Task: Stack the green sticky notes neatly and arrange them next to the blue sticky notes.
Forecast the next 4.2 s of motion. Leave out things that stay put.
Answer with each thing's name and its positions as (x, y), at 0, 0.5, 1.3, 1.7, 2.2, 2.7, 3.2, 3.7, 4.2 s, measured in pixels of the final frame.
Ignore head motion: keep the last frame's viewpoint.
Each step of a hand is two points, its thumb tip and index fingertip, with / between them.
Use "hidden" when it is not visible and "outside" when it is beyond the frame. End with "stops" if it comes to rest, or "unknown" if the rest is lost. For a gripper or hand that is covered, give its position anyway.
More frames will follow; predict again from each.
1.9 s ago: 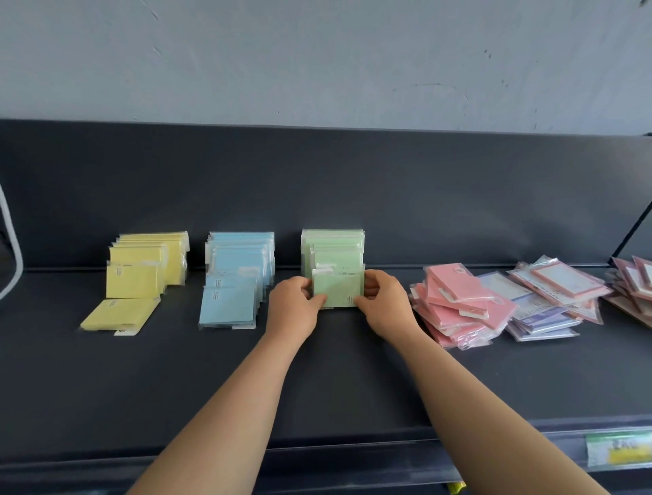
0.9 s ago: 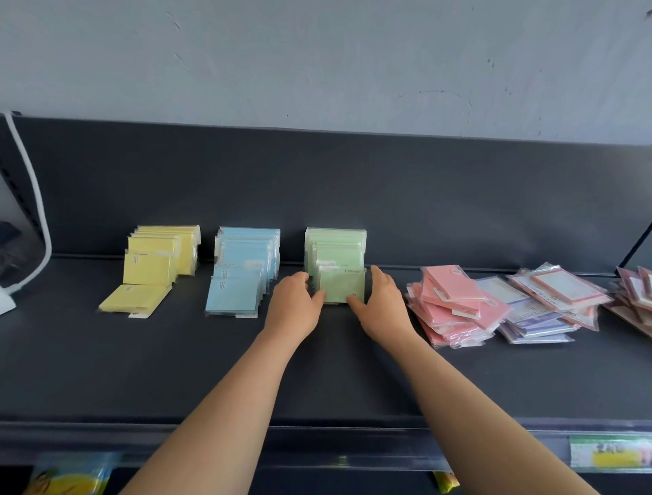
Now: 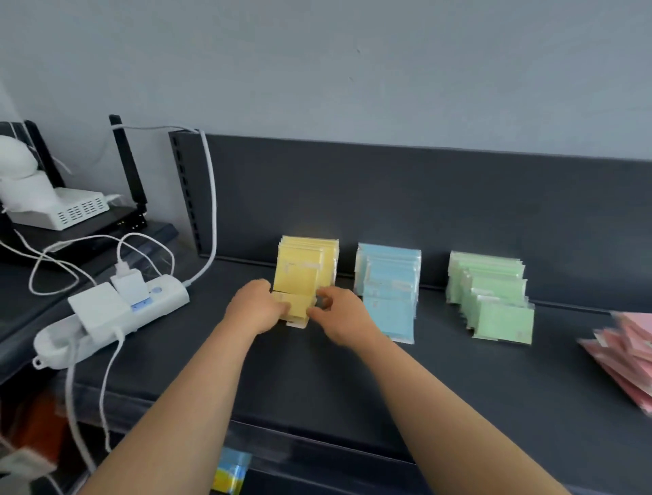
small yellow sticky note packs: (293, 307) (292, 292) (296, 281) stops
left hand: (287, 304)/(275, 296) (283, 301)/(276, 282) (290, 296)/(282, 274) (291, 300)/(280, 278) (289, 302)/(280, 280) (288, 299)/(278, 280) (294, 302)/(278, 283) (287, 297)/(283, 279) (291, 296)/(277, 268)
right hand: (308, 306)/(318, 287) (308, 304)/(321, 274) (310, 296)/(326, 270) (305, 301)/(326, 274) (307, 301)/(326, 277) (306, 297)/(320, 283) (302, 297)/(325, 278) (307, 293)/(320, 279) (311, 299)/(317, 285)

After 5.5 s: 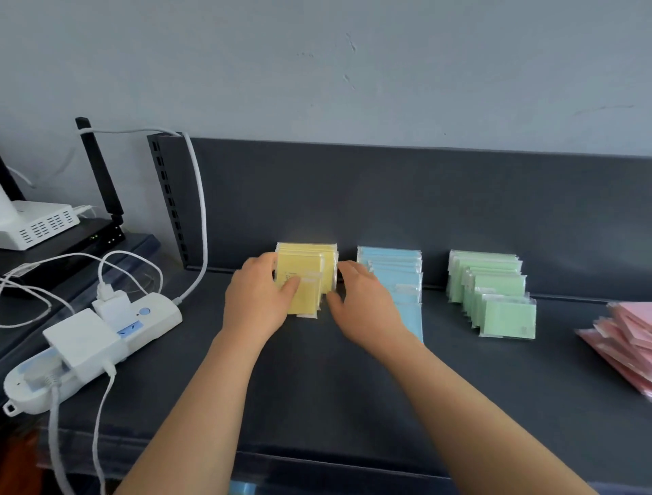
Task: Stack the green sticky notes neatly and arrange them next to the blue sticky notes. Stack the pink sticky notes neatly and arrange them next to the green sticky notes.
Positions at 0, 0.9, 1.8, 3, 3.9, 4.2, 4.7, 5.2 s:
stack of large pink sticky note packs: (624, 345) outside outside outside outside outside outside (646, 328)
square pink sticky note packs: hidden hidden outside (624, 428) stops
left hand: (296, 275)/(279, 257) outside/(624, 333) outside/(588, 334) outside/(638, 345) (586, 319)/(581, 324) (576, 317)/(584, 322) (574, 319)/(575, 327) (554, 313)/(557, 315)
right hand: (334, 289)/(336, 275) outside outside outside outside outside outside outside

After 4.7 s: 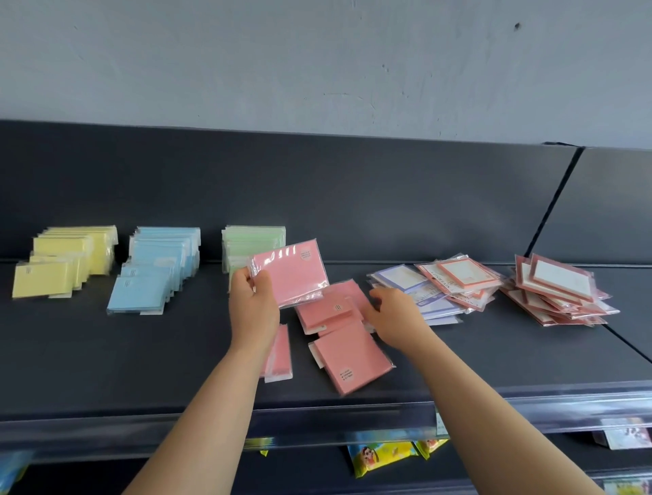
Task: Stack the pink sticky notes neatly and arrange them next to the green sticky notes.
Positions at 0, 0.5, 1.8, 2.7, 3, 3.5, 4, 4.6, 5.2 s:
stack of large pink sticky note packs: (289, 274) (274, 271) (290, 270) (338, 286) (339, 257) (333, 257) (333, 257) (334, 251) (334, 250)
large pink sticky note pack: (354, 297) (360, 270) (294, 277) (338, 288) (339, 259) (333, 258) (333, 258) (334, 253) (334, 251)
large pink sticky note pack: hidden (346, 310) (353, 264) (338, 290) (339, 260) (333, 260) (333, 260) (334, 254) (334, 253)
left hand: (261, 272)/(265, 279) (246, 269)/(252, 271) (265, 263)/(268, 268) (317, 284)/(310, 273) (316, 252)/(308, 235) (315, 257)/(296, 232) (313, 260)/(307, 252) (311, 264)/(307, 245) (321, 260)/(306, 253)
right hand: (369, 304)/(372, 314) (382, 281)/(375, 270) (376, 256)/(365, 247) (359, 293)/(357, 268) (362, 260)/(358, 249) (357, 264)/(360, 237) (361, 267)/(346, 250) (356, 269)/(361, 239) (344, 263)/(361, 243)

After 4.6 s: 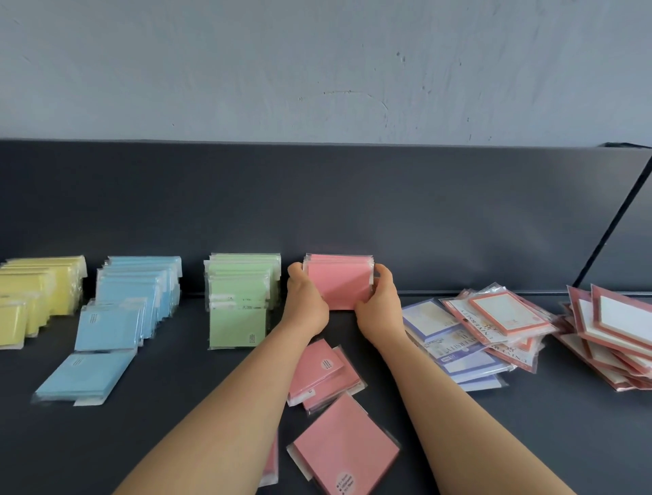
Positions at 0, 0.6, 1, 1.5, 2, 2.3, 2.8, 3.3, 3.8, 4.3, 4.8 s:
small blue sticky note packs: (84, 375) (84, 375) (84, 375) (84, 375) (82, 374) (66, 346) (96, 330) (96, 336) (105, 323) (105, 329) (101, 334)
left hand: (311, 298)/(307, 275) (323, 294)/(305, 284) (319, 277)/(295, 253) (185, 316)/(169, 307) (112, 377)/(75, 348) (117, 347)/(54, 322) (146, 339)/(85, 314) (124, 359)/(76, 322) (114, 346)/(89, 314) (116, 357)/(86, 323) (99, 320)/(63, 287)
right hand: (366, 303)/(372, 266) (352, 298)/(372, 271) (353, 289)/(384, 248) (247, 317)/(257, 268) (163, 347)/(119, 326) (170, 343)/(133, 320) (168, 341)/(163, 307) (164, 344)/(159, 316) (161, 343)/(166, 312) (161, 346)/(167, 329) (164, 331)/(174, 300)

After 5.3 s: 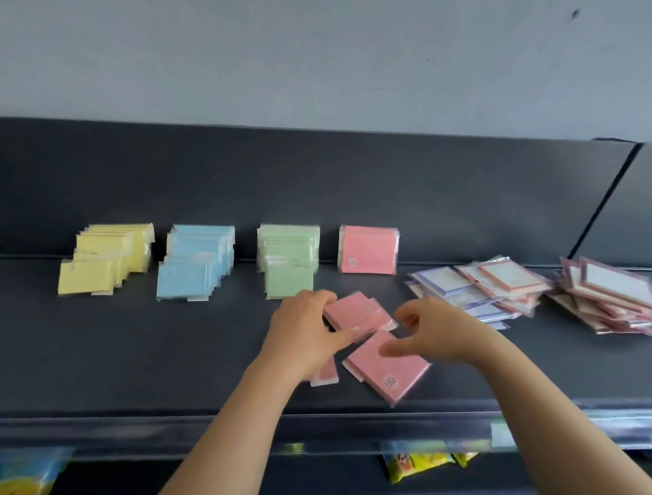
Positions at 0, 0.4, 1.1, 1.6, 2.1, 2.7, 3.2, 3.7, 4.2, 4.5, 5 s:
square pink sticky note packs: (388, 366) (389, 368) (395, 367) (416, 354) (430, 335) (417, 299) (384, 250) (372, 256) (377, 255) stops
square pink sticky note packs: (323, 371) (323, 371) (294, 348) (299, 351) (324, 326) (361, 284) (369, 250) (362, 258) (364, 257) hidden hidden
small pink sticky note packs: (360, 314) (360, 314) (360, 314) (360, 314) (360, 314) (360, 314) (360, 314) (360, 314) (360, 314) (365, 316) (374, 315)
left hand: (360, 325)/(338, 288) (353, 321)/(331, 286) (302, 347)/(274, 311) (331, 378)/(307, 312) (353, 341)/(338, 305) (369, 265)/(375, 277) (365, 239)/(355, 244) (355, 266)/(341, 262) (364, 270)/(343, 259) (359, 334)/(338, 301) (379, 339)/(363, 294)
right hand: (378, 353)/(398, 337) (392, 376)/(400, 350) (384, 388)/(388, 329) (401, 370)/(404, 311) (430, 322)/(424, 324) (416, 292)/(410, 290) (395, 248)/(392, 236) (395, 264)/(389, 260) (396, 272)/(397, 266) (391, 315)/(397, 314) (382, 316)/(380, 295)

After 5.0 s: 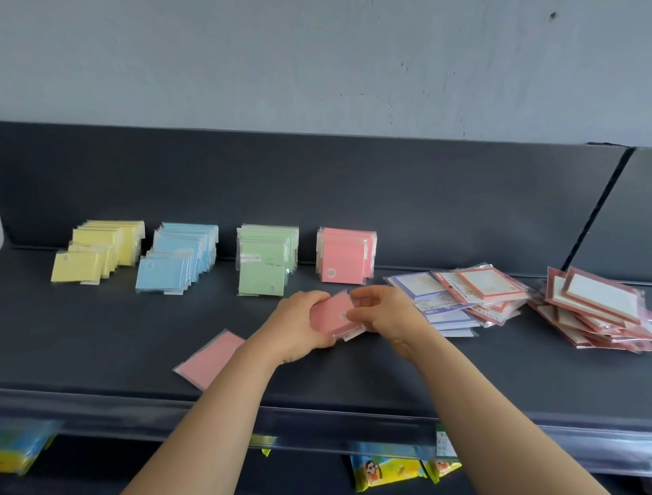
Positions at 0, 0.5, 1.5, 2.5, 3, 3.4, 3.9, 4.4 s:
small pink sticky note packs: (336, 314) (325, 299) (340, 306) (367, 296) (368, 297) (368, 287) (346, 294) (344, 299)
single small pink sticky note pack: (210, 359) (210, 359) (298, 303) (335, 303) (333, 301) (332, 304) (334, 292) (344, 301)
left hand: (338, 339)/(330, 294) (319, 296)/(315, 288) (315, 275)/(311, 274) (337, 294)/(337, 285) (336, 290)/(332, 277) (322, 296)/(329, 282) (323, 286)/(333, 270) (327, 300)/(326, 273)
right hand: (345, 316)/(347, 296) (341, 312)/(344, 300) (355, 312)/(349, 299) (368, 315)/(384, 276) (380, 289)/(372, 294) (373, 298)/(371, 286) (351, 298)/(349, 303) (354, 307)/(353, 286)

